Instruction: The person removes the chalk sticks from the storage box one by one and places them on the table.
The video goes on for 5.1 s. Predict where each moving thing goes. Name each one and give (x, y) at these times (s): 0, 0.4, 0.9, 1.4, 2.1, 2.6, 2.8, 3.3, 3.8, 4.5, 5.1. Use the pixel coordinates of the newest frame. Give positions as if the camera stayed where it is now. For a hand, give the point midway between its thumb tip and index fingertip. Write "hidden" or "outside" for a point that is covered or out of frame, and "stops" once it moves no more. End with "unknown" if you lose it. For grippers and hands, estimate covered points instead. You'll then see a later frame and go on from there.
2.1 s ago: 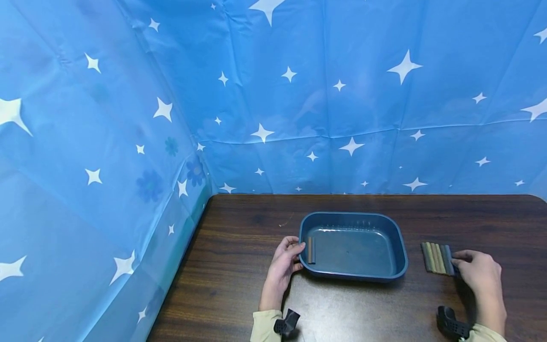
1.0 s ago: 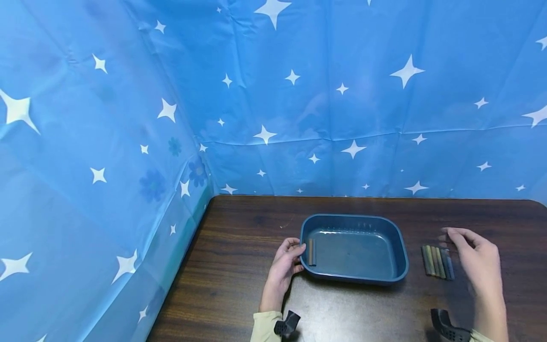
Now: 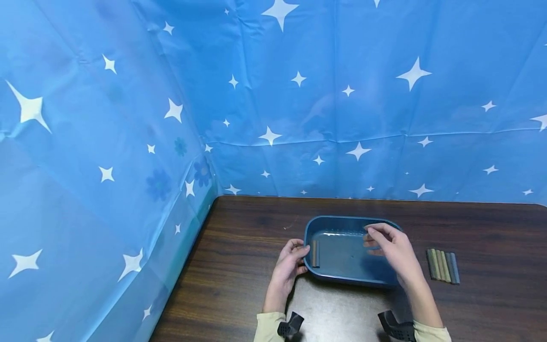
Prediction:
blue-gray chalk stick: (318, 254) (318, 254) (318, 254) (318, 254) (315, 251) (317, 250) (320, 248) (336, 237) (350, 234) (377, 233) (407, 239)
right hand: (355, 223) (331, 230) (315, 237) (308, 237) (305, 243) (307, 239) (308, 235) (324, 226) (338, 221) (364, 219) (391, 226)

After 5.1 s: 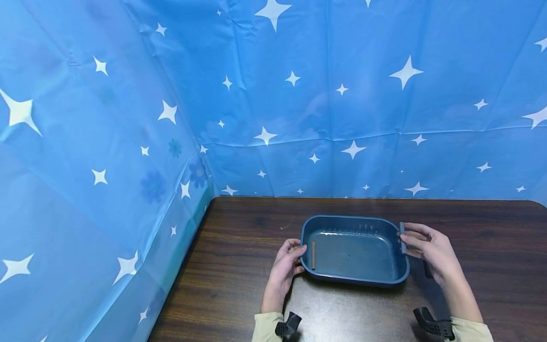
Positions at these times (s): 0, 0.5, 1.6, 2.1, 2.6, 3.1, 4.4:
blue-gray chalk stick: (403, 237) (432, 243) (458, 261) (456, 265) stops
right hand: (387, 224) (411, 231) (440, 248) (440, 251) (443, 249) (449, 246) (406, 224)

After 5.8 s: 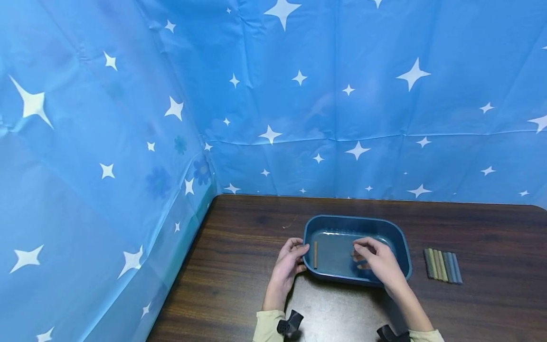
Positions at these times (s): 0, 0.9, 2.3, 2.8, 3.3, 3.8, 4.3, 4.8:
brown chalk stick: (315, 255) (315, 255) (311, 250) (311, 249) (311, 248) (330, 244) (353, 237) (371, 234)
right hand: (342, 238) (317, 242) (302, 244) (303, 242) (302, 240) (319, 234) (342, 228) (360, 224)

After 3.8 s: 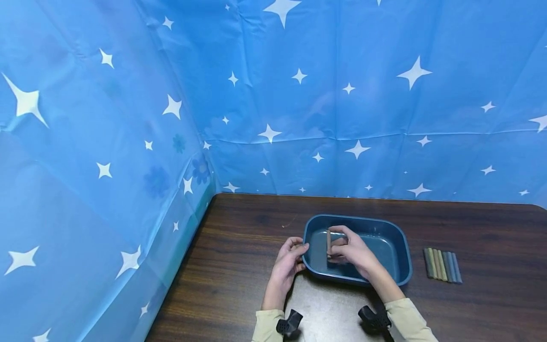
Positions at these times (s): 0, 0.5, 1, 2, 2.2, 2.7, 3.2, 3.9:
brown chalk stick: (329, 243) (352, 237) (371, 233) (404, 236) (409, 239) (423, 245) (444, 251) (469, 264)
right hand: (319, 234) (342, 227) (360, 224) (388, 226) (393, 229) (408, 236) (428, 242) (457, 251)

